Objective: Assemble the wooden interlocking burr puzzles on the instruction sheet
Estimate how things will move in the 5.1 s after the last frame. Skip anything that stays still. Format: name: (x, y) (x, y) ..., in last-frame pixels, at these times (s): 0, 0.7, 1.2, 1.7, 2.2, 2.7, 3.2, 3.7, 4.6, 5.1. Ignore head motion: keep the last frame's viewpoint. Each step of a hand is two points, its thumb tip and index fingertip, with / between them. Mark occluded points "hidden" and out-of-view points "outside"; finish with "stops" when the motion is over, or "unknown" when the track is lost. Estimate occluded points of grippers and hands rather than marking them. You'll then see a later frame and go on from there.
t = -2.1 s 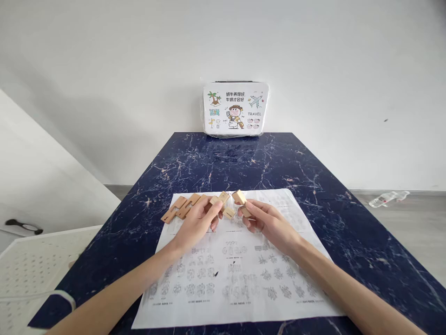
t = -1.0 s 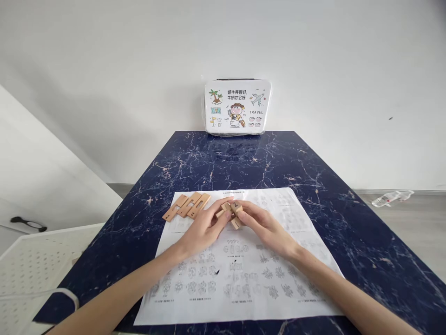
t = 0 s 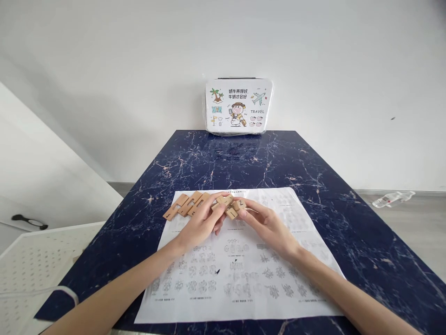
pale wooden cross-shaped burr puzzle: (226, 205) (231, 211) (230, 208) (223, 203) (223, 201) (223, 202) (225, 206) (227, 209) (231, 220) (237, 223)
pale notched wooden block: (238, 207) (239, 221) (256, 255) (253, 255) (244, 226) (247, 217) (245, 214) (244, 220) (243, 225) (241, 230)
left hand: (226, 203)/(232, 197) (235, 215)/(239, 205) (234, 209)/(236, 201) (227, 202)/(230, 197) (225, 199)/(229, 195) (222, 199)/(229, 196) (225, 207)/(232, 199) (227, 208)/(235, 201) (235, 222)/(238, 209) (239, 227)/(246, 217)
right hand: (240, 212)/(230, 199) (242, 209)/(241, 204) (246, 203)/(244, 210) (248, 287)/(238, 240) (242, 249)/(238, 213) (249, 229)/(238, 203) (251, 220)/(237, 206) (248, 225)/(235, 214) (245, 229)/(236, 224) (240, 236)/(238, 226)

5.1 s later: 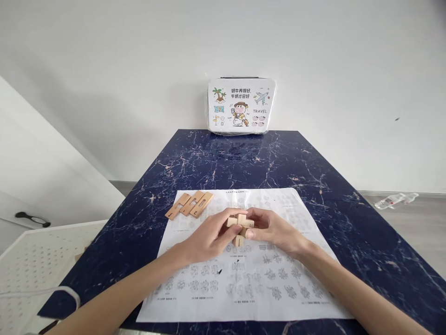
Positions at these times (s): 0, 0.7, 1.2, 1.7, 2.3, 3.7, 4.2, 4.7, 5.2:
pale wooden cross-shaped burr puzzle: (240, 223) (242, 227) (236, 217) (237, 219) (236, 223) (286, 184) stops
pale notched wooden block: (244, 230) (242, 232) (238, 217) (240, 219) (241, 224) hidden hidden hidden hidden
flat notched wooden slat: (178, 206) (178, 206) (178, 206) (178, 206) (178, 206) (177, 210) (217, 210) (217, 209) (217, 196)
flat wooden slat with side notch: (192, 203) (192, 203) (192, 203) (192, 203) (192, 203) hidden (226, 219) stops
flat slotted wooden slat marked 2: (201, 205) (201, 205) (201, 205) (201, 205) (201, 205) (210, 201) (228, 230) (228, 230) (229, 235)
left hand: (243, 227)/(249, 217) (251, 257)/(253, 216) (246, 239)/(242, 205) (249, 243)/(245, 208) (245, 242)/(246, 208) (217, 207)/(207, 189) (217, 203)/(221, 195) (216, 202)/(212, 212) (213, 189)/(217, 203)
right hand: (244, 236)/(241, 226) (243, 236)/(238, 220) (248, 212)/(244, 211) (247, 215)/(247, 226) (245, 212)/(248, 231) (263, 197)/(265, 199) (248, 210)/(247, 214) (237, 233)/(236, 224) (236, 238)/(241, 232)

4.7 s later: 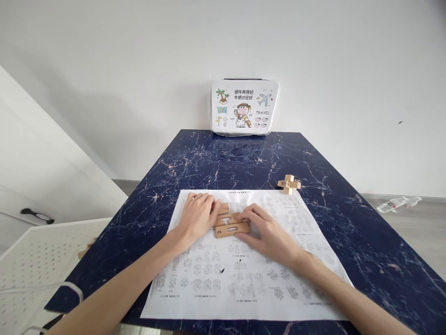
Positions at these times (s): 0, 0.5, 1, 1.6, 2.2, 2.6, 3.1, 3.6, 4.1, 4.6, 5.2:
flat notched wooden slat: (220, 208) (221, 196) (222, 195) (236, 206) (236, 206) (234, 208) (237, 209) stops
flat slotted wooden slat marked 2: (231, 229) (232, 234) (258, 195) (248, 198) (248, 199) (237, 217) (246, 204) (252, 203) (246, 198) (248, 200) (246, 204)
left hand: (219, 201)/(214, 211) (217, 188)/(221, 202) (220, 190)/(224, 199) (236, 208)/(241, 210) (236, 207)/(242, 211) (239, 209)/(244, 214) stops
right hand: (240, 232)/(238, 224) (239, 237)/(244, 232) (259, 200)/(262, 213) (254, 210)/(243, 202) (256, 215)/(248, 190) (250, 227)/(229, 211) (245, 217)/(247, 203) (251, 210)/(250, 203) (255, 207)/(247, 197) (254, 212)/(247, 198) (253, 218)/(243, 197)

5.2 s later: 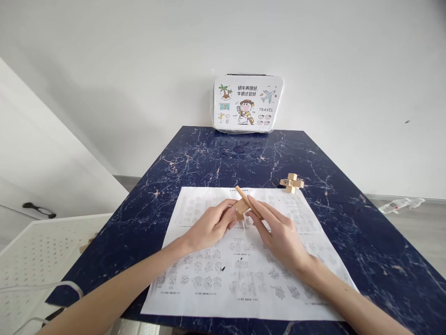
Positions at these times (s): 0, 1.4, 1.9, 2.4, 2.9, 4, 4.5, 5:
flat notched wooden slat: (240, 207) (245, 207) (248, 208) (248, 207) (222, 186) (227, 192) (229, 196) (234, 204)
flat wooden slat with side notch: (237, 217) (237, 217) (237, 217) (237, 217) (231, 218) (265, 197) (261, 194) (255, 203)
flat slotted wooden slat marked 2: (248, 202) (248, 205) (248, 211) (247, 209) (222, 185) (228, 192) (232, 194) (234, 199)
left hand: (239, 209)/(246, 212) (244, 211)/(248, 221) (246, 213)/(246, 226) (247, 215)/(248, 225) (220, 187)/(220, 201) (226, 191)/(219, 209) (230, 195)/(227, 209) (234, 202)/(230, 216)
right hand: (254, 216)/(245, 195) (251, 215)/(246, 202) (251, 219)/(244, 207) (253, 218)/(243, 208) (244, 222)/(238, 203) (267, 192)/(266, 211) (262, 194)/(256, 207) (257, 208)/(239, 203)

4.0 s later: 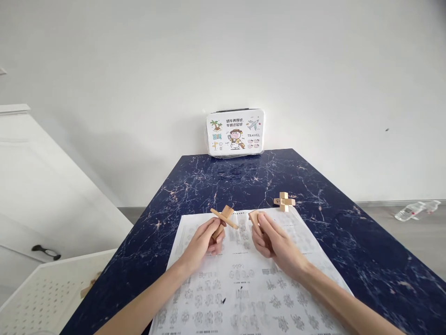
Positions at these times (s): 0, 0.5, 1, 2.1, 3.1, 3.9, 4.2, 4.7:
flat notched wooden slat: (224, 220) (226, 223) (231, 230) (230, 227) (236, 229) (239, 229) (239, 230) (239, 234)
flat wooden slat with side notch: (256, 222) (251, 220) (245, 230) (237, 228) (238, 228) (239, 231) (237, 231) (235, 237)
flat slotted wooden slat marked 2: (224, 219) (228, 221) (230, 225) (231, 223) (238, 229) (239, 232) (239, 234) (238, 242)
left hand: (222, 219)/(218, 236) (226, 222)/(226, 236) (231, 229)/(228, 243) (229, 226)/(225, 244) (242, 246)/(247, 245) (240, 246)/(243, 221) (238, 246)/(241, 219) (238, 248)/(237, 216)
right hand: (258, 216)/(261, 235) (254, 220)/(252, 232) (249, 234)/(234, 229) (247, 233)/(243, 242) (245, 232)/(247, 243) (246, 236)/(247, 246) (246, 237)/(246, 248) (242, 244)/(248, 256)

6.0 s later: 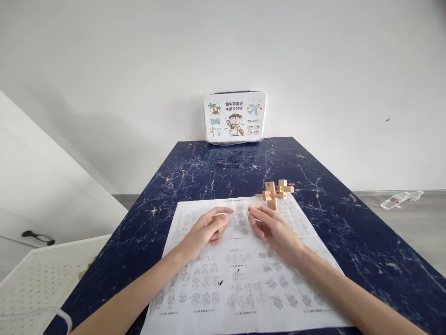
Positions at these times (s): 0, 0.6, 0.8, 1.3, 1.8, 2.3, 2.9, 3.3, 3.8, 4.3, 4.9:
pale wooden cross-shaped burr puzzle: (284, 188) (284, 188) (284, 188) (284, 188) (284, 188) (284, 188) (284, 188) (282, 186) (279, 177) (235, 218) (233, 222)
left hand: (230, 216)/(233, 216) (227, 214)/(217, 237) (226, 215)/(219, 235) (227, 215)/(219, 235) (227, 217)/(220, 236) (228, 218)/(218, 237) (227, 217)/(218, 236) (229, 217)/(219, 237) (229, 218)/(219, 237) (241, 239)/(230, 201) (244, 241)/(237, 214)
right hand: (251, 207)/(253, 218) (233, 232)/(238, 242) (234, 231)/(237, 242) (235, 230)/(238, 240) (244, 217)/(248, 235) (277, 196)/(276, 208) (287, 186)/(295, 181) (286, 185)/(287, 188) (287, 185)/(288, 179) (248, 224)/(242, 217) (244, 227)/(239, 222)

